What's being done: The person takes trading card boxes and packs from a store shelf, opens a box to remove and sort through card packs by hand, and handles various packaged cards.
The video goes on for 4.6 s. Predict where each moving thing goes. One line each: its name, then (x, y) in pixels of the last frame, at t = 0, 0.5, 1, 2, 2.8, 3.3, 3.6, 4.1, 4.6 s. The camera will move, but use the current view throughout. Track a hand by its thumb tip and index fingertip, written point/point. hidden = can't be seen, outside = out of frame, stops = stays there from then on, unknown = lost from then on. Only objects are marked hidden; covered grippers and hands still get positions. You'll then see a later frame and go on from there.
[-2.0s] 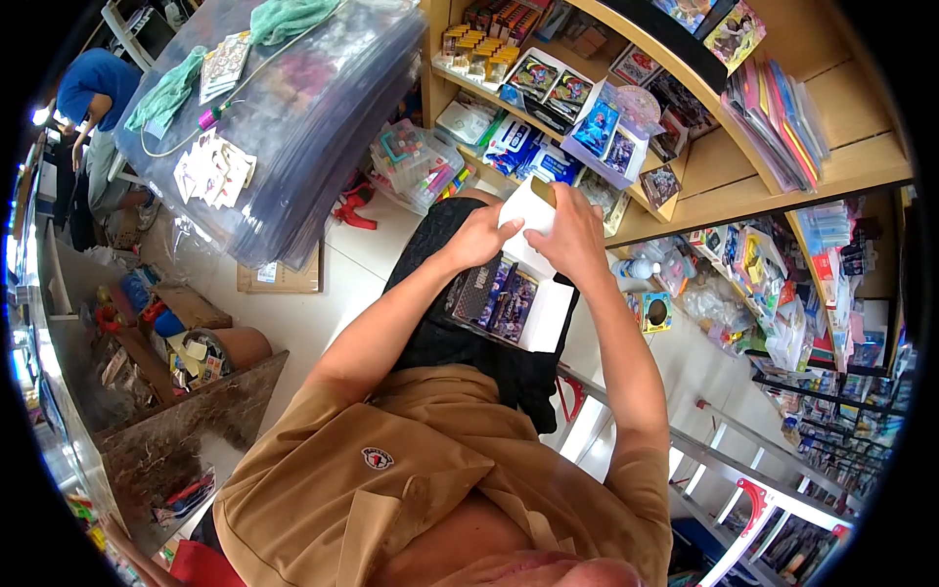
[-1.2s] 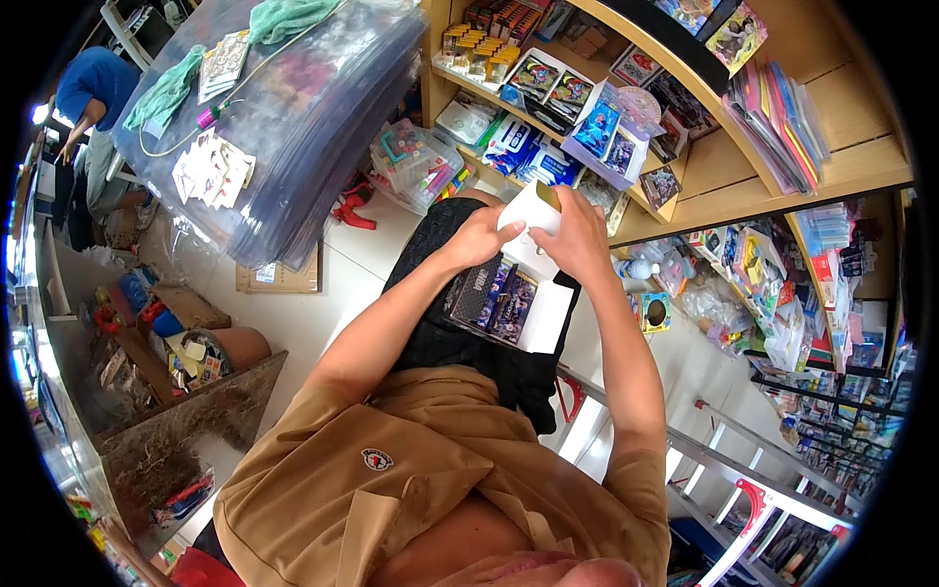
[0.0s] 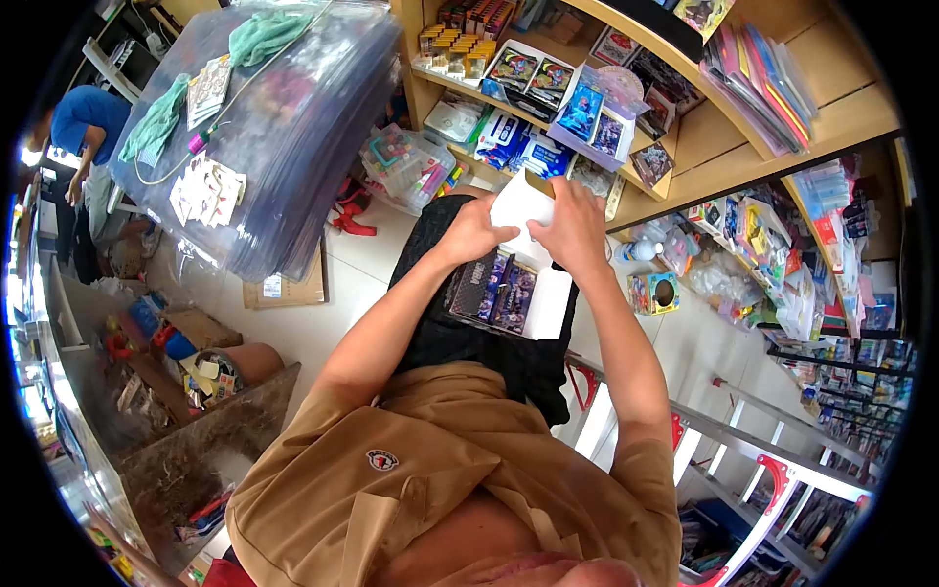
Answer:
left hand: (516, 225)/(514, 212) (516, 228)/(511, 202) (519, 226)/(509, 202) (519, 229)/(512, 205) (519, 227)/(504, 203) (532, 227)/(529, 208) (534, 224)/(531, 200) (521, 219)/(514, 195) (511, 232)/(514, 198)
right hand: (534, 224)/(552, 192) (527, 232)/(593, 207) (528, 229)/(593, 208) (529, 228)/(581, 204) (537, 238)/(570, 208) (548, 237)/(577, 214) (548, 237)/(576, 215) (551, 236)/(568, 216) (562, 256)/(571, 237)

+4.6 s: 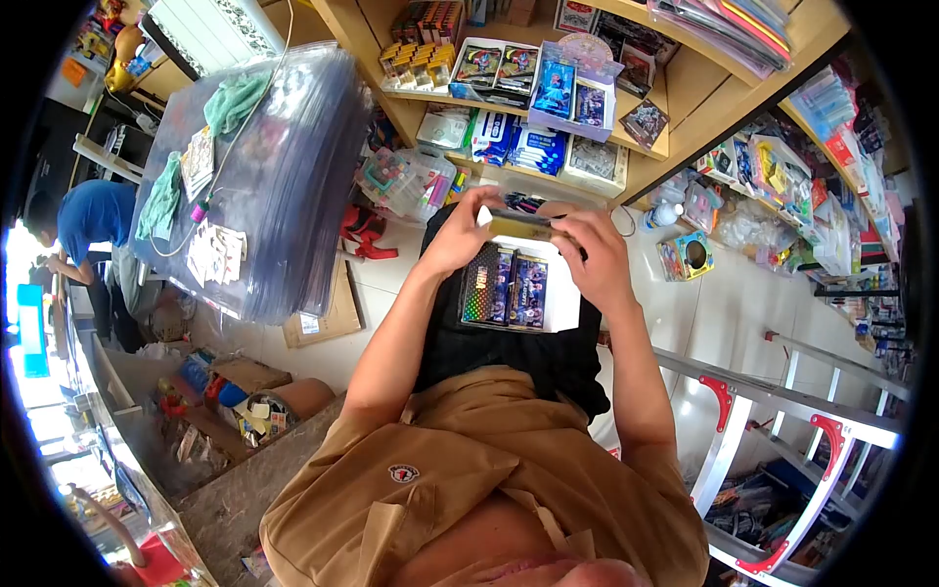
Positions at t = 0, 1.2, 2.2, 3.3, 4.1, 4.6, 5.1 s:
dark Airbender trading card display box: (519, 274) (509, 277) (531, 266) stops
left hand: (506, 229)/(502, 194) (481, 237)/(465, 237) (503, 220)/(503, 209) (505, 220)/(489, 217) (492, 225)/(483, 225) stops
right hand: (557, 242)/(561, 221) (549, 250)/(557, 229) (569, 233)/(566, 212) (574, 247)/(587, 241) (575, 244)/(581, 238) (578, 245)/(583, 241) (569, 260)/(574, 242)

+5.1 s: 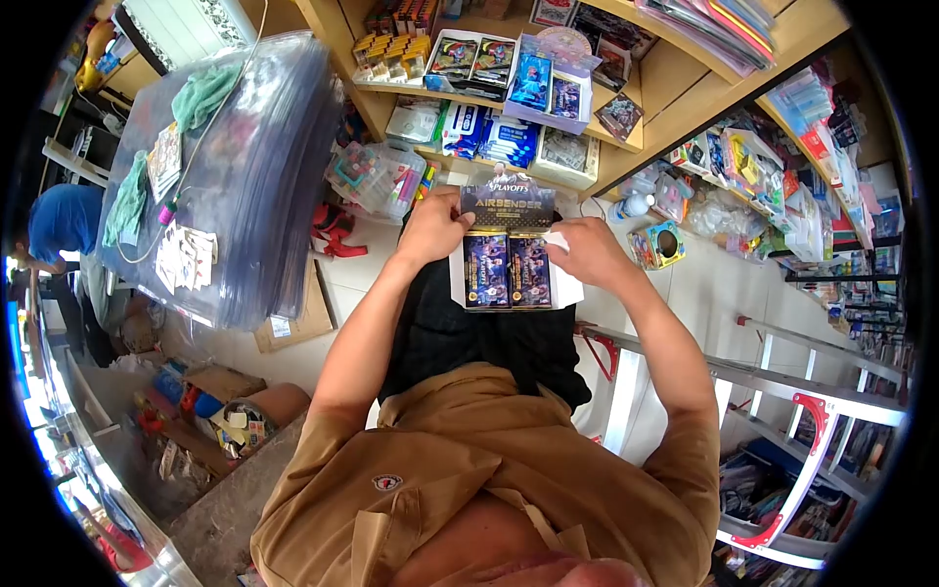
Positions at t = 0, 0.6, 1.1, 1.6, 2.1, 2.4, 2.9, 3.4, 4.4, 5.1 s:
white-backed cardboard box flap: (565, 273) (564, 262) (556, 265) (551, 274) (557, 302) (549, 352) (528, 221) (524, 197) stops
left hand: (471, 218)/(457, 221) (470, 218)/(455, 222) (471, 219)/(459, 221) (471, 218)/(453, 224) (471, 218)/(456, 224) (473, 220)/(459, 223) (473, 247)/(453, 239) (468, 244)/(457, 244) (467, 251)/(464, 245) (464, 265)/(468, 247)
right hand: (548, 252)/(552, 234) (552, 267)/(567, 259) (550, 282)/(564, 274) (550, 298)/(563, 291) (553, 311)/(565, 303) (565, 321)/(568, 315) (528, 230)/(539, 213) (518, 221)/(528, 214) stops

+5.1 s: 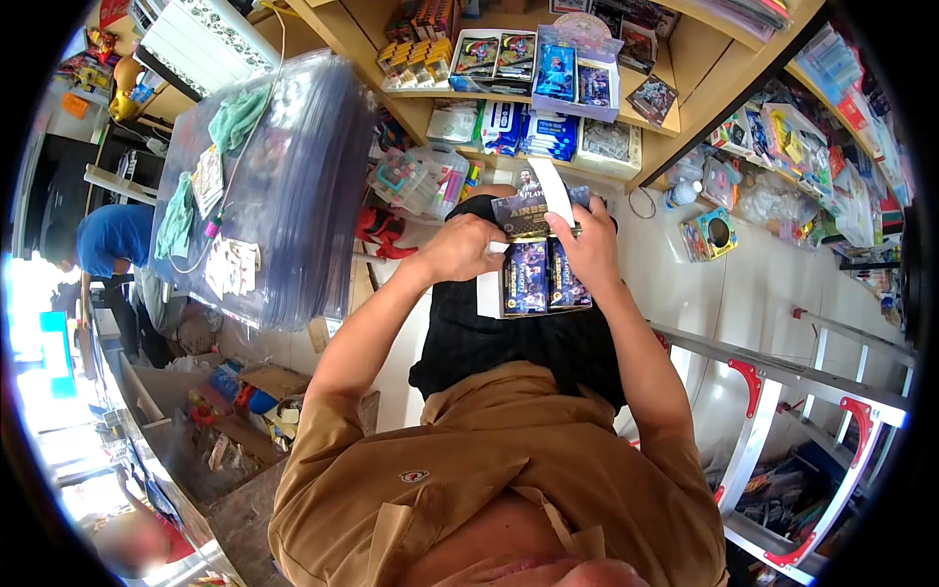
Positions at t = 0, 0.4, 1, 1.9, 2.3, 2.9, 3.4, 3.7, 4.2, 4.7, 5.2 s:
white-backed cardboard box flap: (555, 192) (555, 190) (553, 191) (556, 189) (556, 191) (558, 192) (483, 261) (407, 321) (276, 380) hidden hidden
white-backed cardboard box flap: (490, 288) (491, 275) (497, 267) (513, 281) (518, 291) (512, 316) (453, 280) (405, 289) (276, 388) hidden hidden
left hand: (500, 263)/(504, 245) (498, 264)/(491, 256) (502, 276)/(482, 264) (504, 297)/(495, 288) (506, 310)/(500, 298) (508, 329)/(502, 315) (461, 303)/(477, 311) (408, 338)/(446, 342) (294, 383)/(300, 382) (276, 408)/(281, 411) (259, 399)/(265, 412)
right hand: (551, 220)/(561, 210) (552, 219)/(562, 209) (550, 220)/(561, 211) (552, 220)/(562, 212) (554, 218)/(562, 208) (554, 221)/(563, 211) (509, 283)/(511, 282) (423, 336)/(442, 341) (418, 368)/(424, 362) (435, 363)/(439, 356) (460, 348)/(461, 342)

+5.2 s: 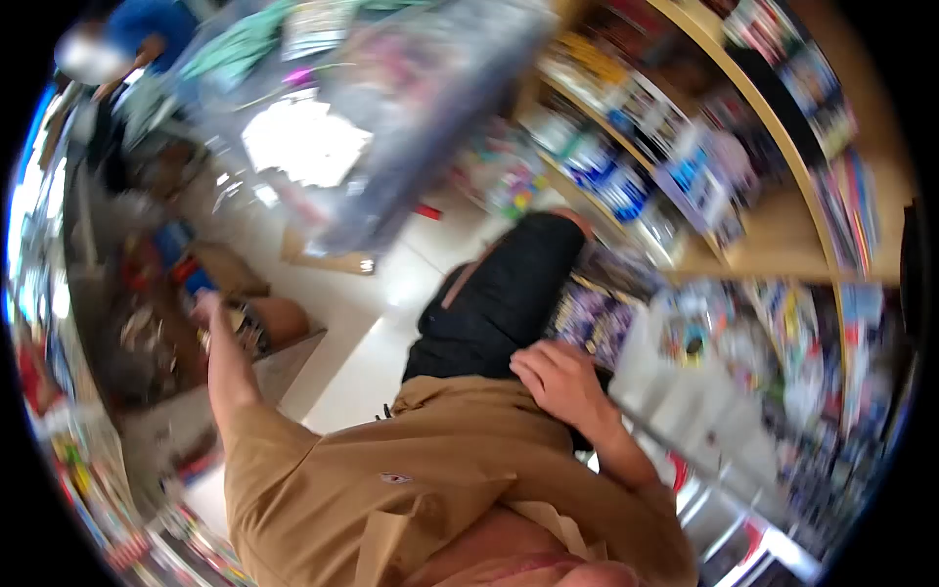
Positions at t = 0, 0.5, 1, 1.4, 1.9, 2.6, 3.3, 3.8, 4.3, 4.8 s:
dark Airbender trading card display box: (599, 311) (599, 312) (600, 307) (619, 265) (612, 288) (607, 291) (611, 295) (616, 284) stops
stack of purple foil card packs: hidden (612, 334) (618, 335) (646, 301) (644, 312) (635, 311) (634, 316) (636, 303) stops
left hand: (205, 287)/(204, 304) (553, 297)/(548, 263) (599, 280)/(583, 258) (602, 302)/(592, 246) (594, 309)/(586, 253) (585, 304)/(593, 248) (589, 302)/(594, 250) (594, 290)/(594, 242) stops
right hand: (523, 365)/(528, 361) (623, 353)/(637, 335) (628, 357)/(635, 334) (669, 345)/(688, 324) (640, 331)/(645, 314) (615, 333)/(643, 294) (619, 337)/(644, 298) (730, 203)/(727, 196) (686, 196)/(698, 191) (709, 185)/(719, 178)

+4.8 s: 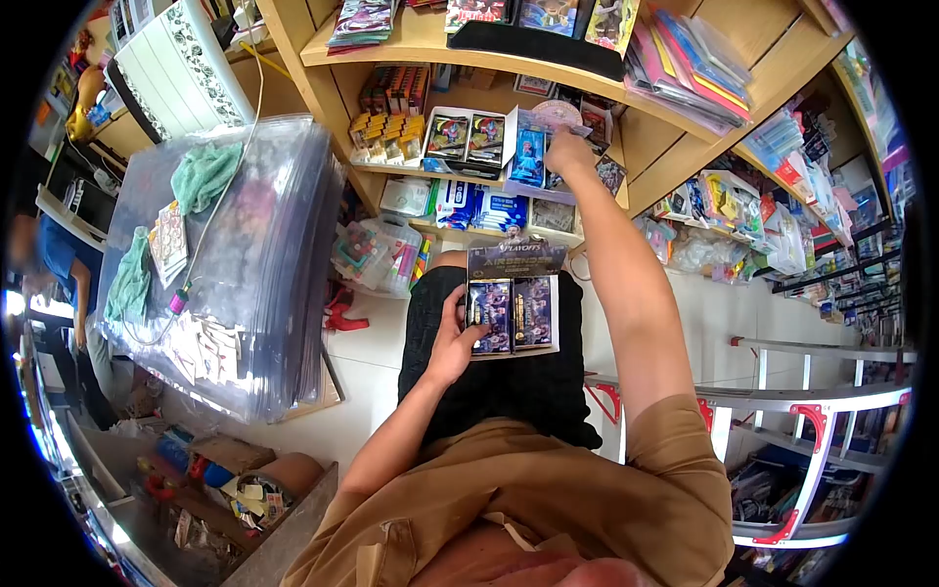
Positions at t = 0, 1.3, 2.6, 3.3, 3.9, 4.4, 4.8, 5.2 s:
dark Airbender trading card display box: (514, 302) (503, 296) (514, 301) (508, 291) (507, 293) (514, 294) (498, 294) (450, 280)
small bunch of purple card packs: (558, 167) (522, 311) hidden hidden hidden hidden hidden hidden
stack of purple foil card packs: (533, 313) (522, 319) (566, 298) (490, 318) (484, 320) (493, 311) (476, 314) (432, 304)
left hand: (484, 328)/(469, 287) (478, 321)/(458, 287) (485, 323)/(461, 290) (474, 309)/(459, 291) (482, 312)/(465, 293) (486, 302)/(461, 291) (476, 308)/(467, 294) (431, 303)/(430, 292)
right hand: (555, 157)/(563, 142) (530, 315)/(524, 284) (575, 314)/(585, 283) (499, 316)/(500, 270) (500, 317)/(491, 296) (549, 315)/(562, 290) (536, 321)/(541, 291) (536, 285)/(534, 266)

